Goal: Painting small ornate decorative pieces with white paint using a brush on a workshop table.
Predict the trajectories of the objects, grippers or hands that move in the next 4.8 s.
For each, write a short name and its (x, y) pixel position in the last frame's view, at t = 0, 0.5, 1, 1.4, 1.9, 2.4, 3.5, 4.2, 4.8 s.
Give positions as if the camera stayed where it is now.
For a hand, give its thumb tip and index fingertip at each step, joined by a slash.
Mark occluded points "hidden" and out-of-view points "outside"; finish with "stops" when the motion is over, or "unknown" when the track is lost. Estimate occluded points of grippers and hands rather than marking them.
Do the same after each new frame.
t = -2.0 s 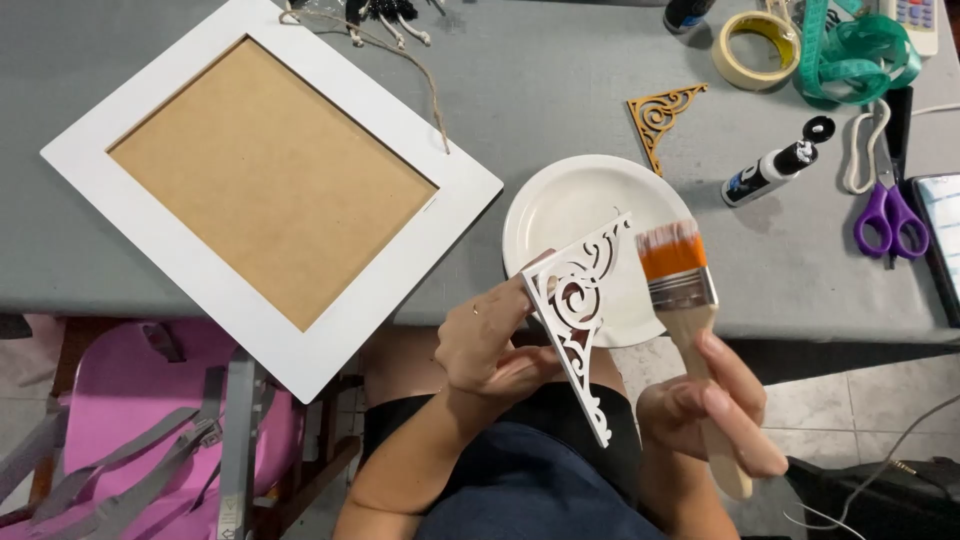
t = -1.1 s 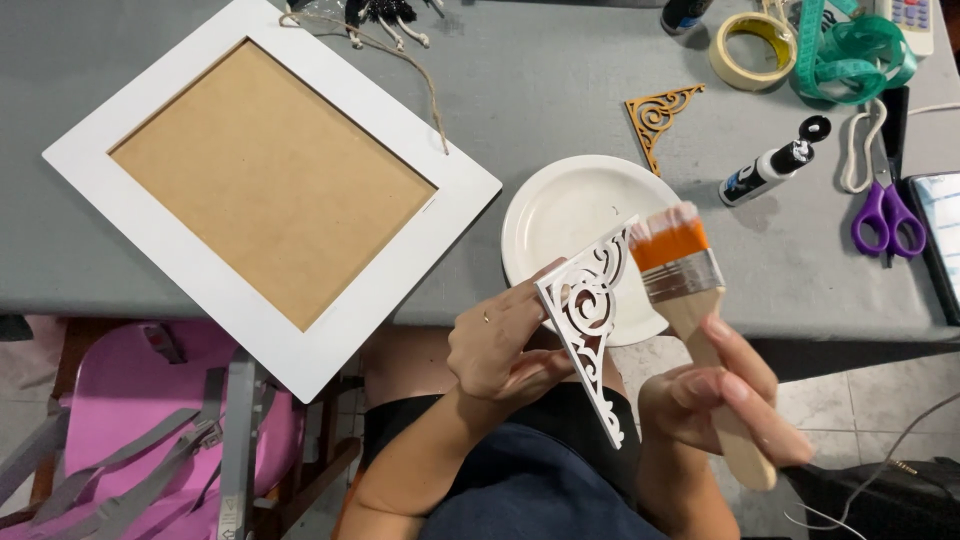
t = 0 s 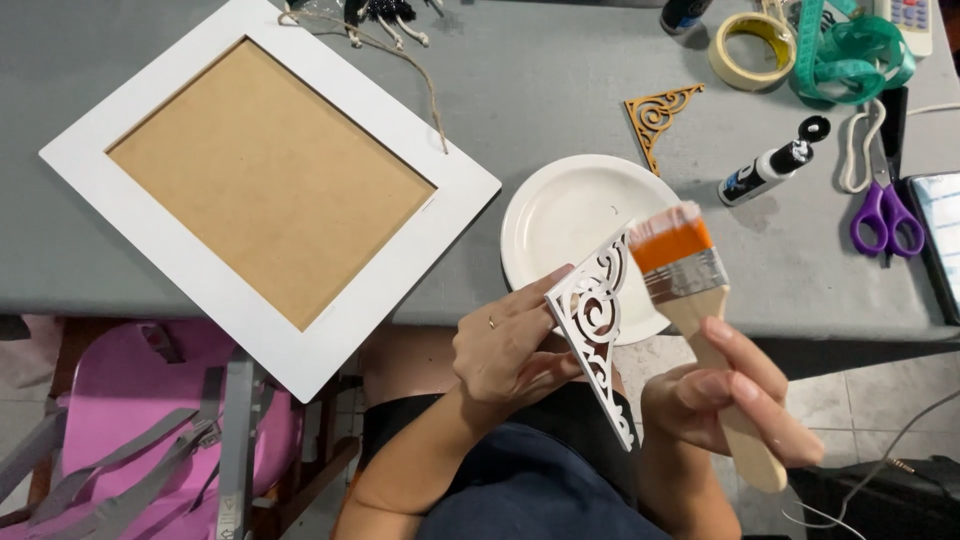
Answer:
white ornate corner piece: (593, 312) (590, 313) (586, 318) (575, 311) (582, 315) (591, 315) (598, 321) (607, 329) (606, 331)
orange-bristled paintbrush with wooden handle: (703, 327) (718, 338) (688, 333) (645, 343) (642, 334) (668, 327) (726, 327) (721, 335) (711, 334)
left hand: (590, 361)/(564, 317) (587, 360)/(558, 321) (585, 364)/(559, 317) (570, 367)/(540, 308) (579, 360)/(549, 313) (590, 365)/(560, 307) (595, 356)/(573, 320) (600, 348)/(578, 334) (604, 349)/(561, 350)
right hand: (737, 386)/(747, 389) (755, 401)/(764, 402) (714, 392)/(732, 394) (662, 400)/(685, 408) (648, 387)/(672, 396) (690, 380)/(707, 387) (752, 388)/(760, 385) (757, 396)/(775, 395) (748, 392)/(765, 396)

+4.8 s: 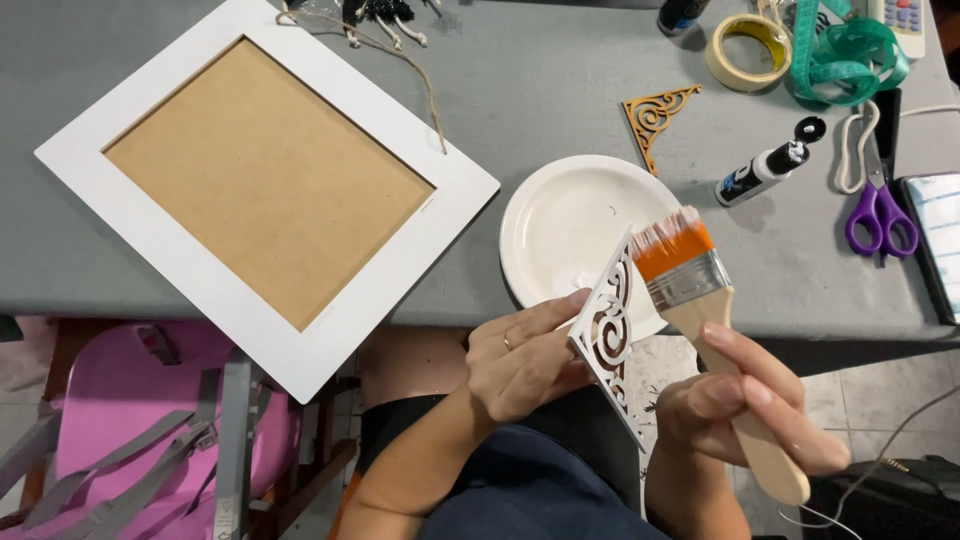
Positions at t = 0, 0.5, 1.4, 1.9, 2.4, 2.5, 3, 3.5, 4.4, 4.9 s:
white ornate corner piece: (606, 330) (537, 285) (519, 234) (522, 237) (482, 224) (486, 225) (495, 228) (501, 224) (513, 240) (520, 256)
orange-bristled paintbrush with wooden handle: (710, 333) (811, 308) (669, 328) (706, 322) (679, 316) (667, 328) (636, 323) (647, 349) (616, 328) (628, 333)
left hand: (603, 348)/(561, 349) (558, 339)/(493, 259) (534, 254)/(518, 214) (536, 259)/(520, 218) (495, 246)/(479, 209) (500, 246)/(488, 211) (506, 253)/(488, 214) (509, 244)/(493, 221) (524, 262)/(509, 241) (538, 282)/(507, 251)
right hand: (747, 391)/(764, 395) (855, 367)/(868, 362) (717, 388)/(732, 371) (754, 377)/(765, 359) (683, 338)/(691, 320) (666, 341)/(669, 336) (633, 358)/(638, 342) (623, 400)/(634, 378) (594, 379)/(600, 352) (617, 394)/(624, 356)

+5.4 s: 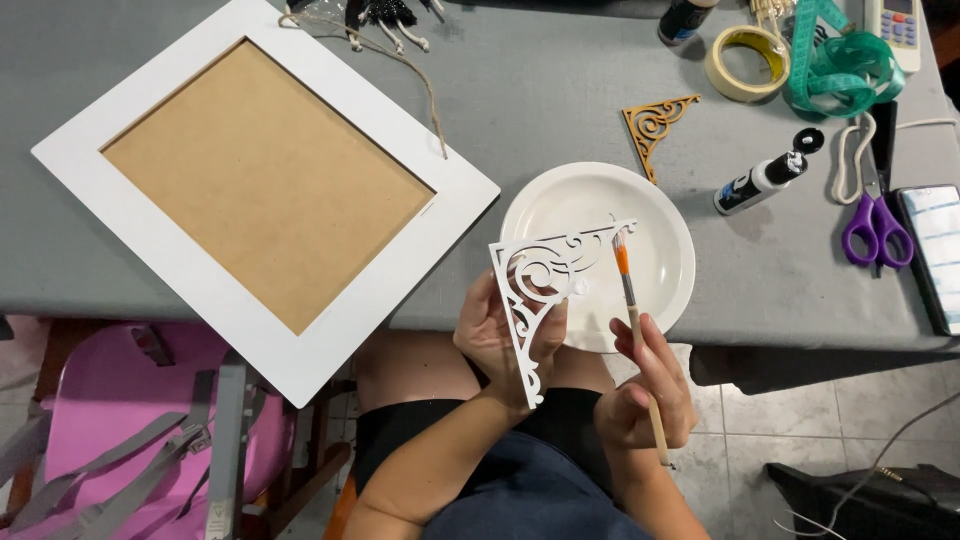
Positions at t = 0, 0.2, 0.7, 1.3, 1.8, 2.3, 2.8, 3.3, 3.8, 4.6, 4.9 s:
white ornate corner piece: (537, 274) (538, 277) (540, 281) (539, 276) (539, 268) (538, 255) (542, 256) (545, 257) (546, 261) stops
orange-bristled paintbrush with wooden handle: (638, 328) (644, 332) (643, 344) (646, 356) (623, 366) (617, 358) (635, 357) (656, 350) (673, 348) (706, 371) (681, 353)
left hand: (559, 303)/(506, 261) (559, 308)/(511, 265) (564, 312)/(515, 268) (560, 306)/(510, 265) (561, 299)/(505, 258) (556, 283)/(524, 247) (561, 284)/(533, 247) (561, 285)/(532, 248) (563, 288)/(538, 253) stops
right hand: (641, 397)/(644, 349) (652, 401)/(653, 350) (655, 412)/(654, 362) (664, 422)/(657, 373) (630, 421)/(625, 388) (587, 395)/(586, 378) (607, 381)/(602, 376) (620, 390)/(626, 365) (656, 369)/(647, 366) (686, 406)/(706, 411) (645, 379)/(663, 387)

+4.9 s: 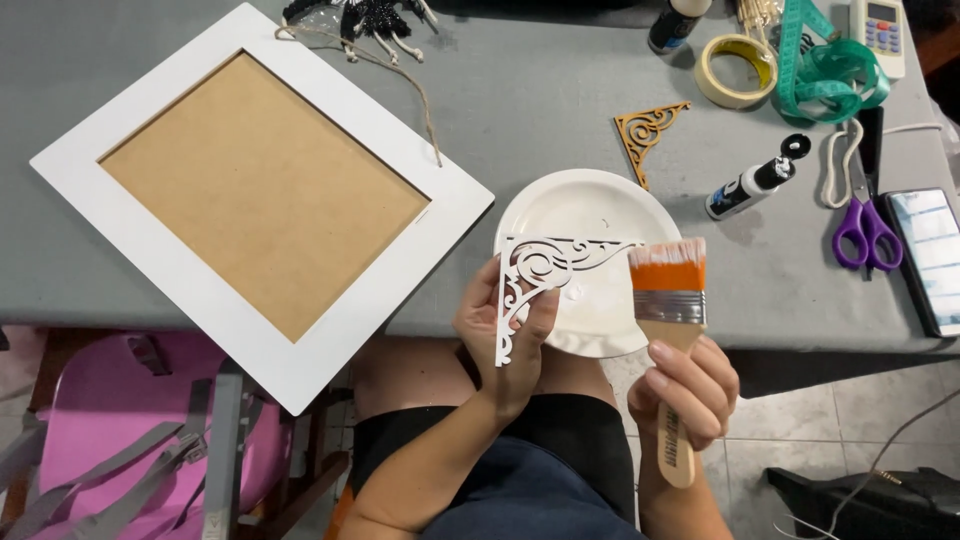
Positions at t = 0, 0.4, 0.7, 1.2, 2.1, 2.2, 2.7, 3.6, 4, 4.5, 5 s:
white ornate corner piece: (535, 266) (538, 265) (534, 264) (552, 284) (551, 288) (555, 287) (571, 309) (595, 319) (600, 321) stops
orange-bristled paintbrush with wooden handle: (672, 349) (657, 342) (686, 361) (709, 303) (796, 277) (736, 279) (824, 322) (719, 359) (715, 358) (737, 340) (732, 345)
left hand: (553, 293)/(523, 253) (555, 293)/(523, 253) (549, 296)/(513, 251) (563, 314)/(531, 260) (556, 314)/(528, 268) (564, 307)/(536, 267) (568, 332)/(547, 296) (588, 326)/(571, 317) (591, 323)/(578, 315) (592, 329)/(583, 323) (582, 339)/(582, 327)
right hand: (638, 376)/(655, 383) (631, 370)/(638, 373) (655, 400)/(676, 400) (762, 310)/(765, 270) (844, 270)/(846, 225) (798, 273)/(788, 220) (883, 348)/(895, 305) (747, 411)/(760, 390) (741, 407)/(758, 389) (765, 394)/(784, 374) (764, 404)/(775, 381)

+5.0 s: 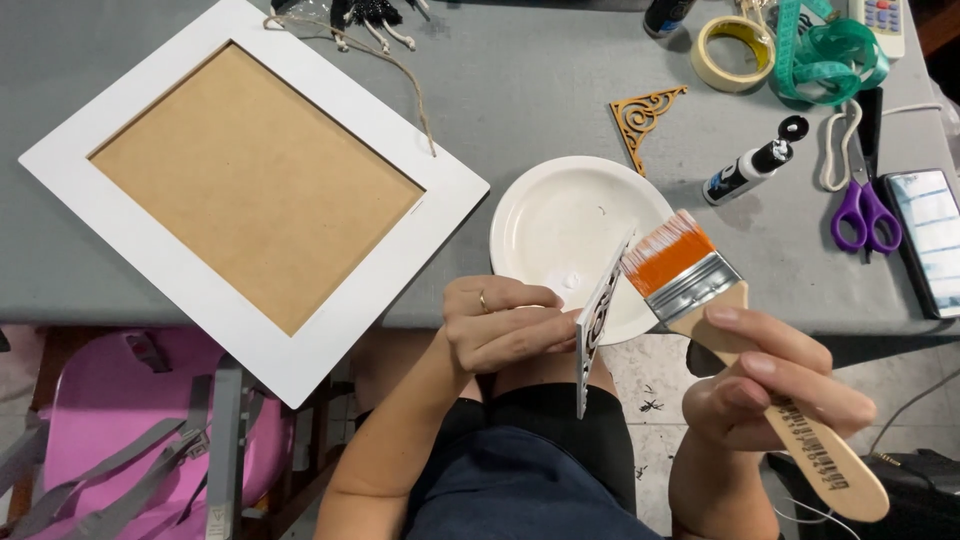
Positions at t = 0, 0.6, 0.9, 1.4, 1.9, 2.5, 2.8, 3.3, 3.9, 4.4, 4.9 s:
orange-bristled paintbrush with wooden handle: (727, 334) (744, 346) (743, 342) (731, 338) (718, 334) (735, 331) (743, 325) (743, 324) (748, 327) (740, 325) (762, 315)
left hand: (578, 331)/(578, 318) (567, 328)/(582, 330) (559, 326)/(576, 331) (567, 329)/(570, 333) (578, 338)/(580, 328) (575, 334)/(576, 328) (572, 332)/(575, 327) (577, 332)/(578, 326) (569, 328)/(579, 333) (576, 332)/(582, 333) (579, 334)/(583, 332)
right hand: (760, 392)/(771, 369) (793, 409)/(790, 367) (785, 409)/(788, 371) (768, 396)/(774, 372) (751, 377)/(742, 352) (800, 379)/(791, 343) (807, 370)/(791, 335) (799, 368)/(784, 332) (803, 372)/(802, 343) (786, 372)/(783, 338) (855, 353)/(816, 323)

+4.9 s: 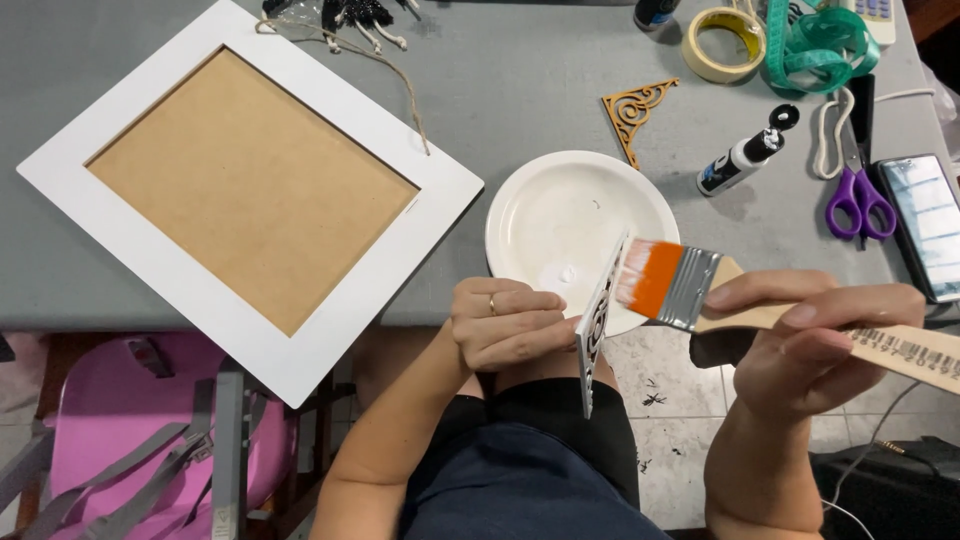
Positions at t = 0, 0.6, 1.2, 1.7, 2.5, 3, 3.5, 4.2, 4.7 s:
white ornate corner piece: (595, 318) (591, 316) (580, 313) (571, 312) (590, 301) (592, 305) (594, 306) (585, 301) (585, 299)
orange-bristled paintbrush with wooden handle: (753, 305) (782, 312) (764, 299) (743, 292) (745, 317) (747, 302) (736, 314) (755, 322) (726, 326)
left hand: (574, 328)/(577, 327) (567, 327)/(568, 326) (563, 318)/(549, 319) (564, 312)/(548, 307) (577, 311)/(574, 300) (582, 315)/(577, 302) (584, 319)/(580, 306) (576, 312)/(569, 300) (578, 307)/(562, 297)
right hand: (845, 339)/(808, 311) (896, 347)/(926, 287) (836, 336)/(813, 301) (813, 314)/(800, 284) (815, 367)/(796, 329) (795, 347)/(784, 312) (777, 359)/(775, 329) (826, 370)/(806, 336) (781, 382)/(783, 348)

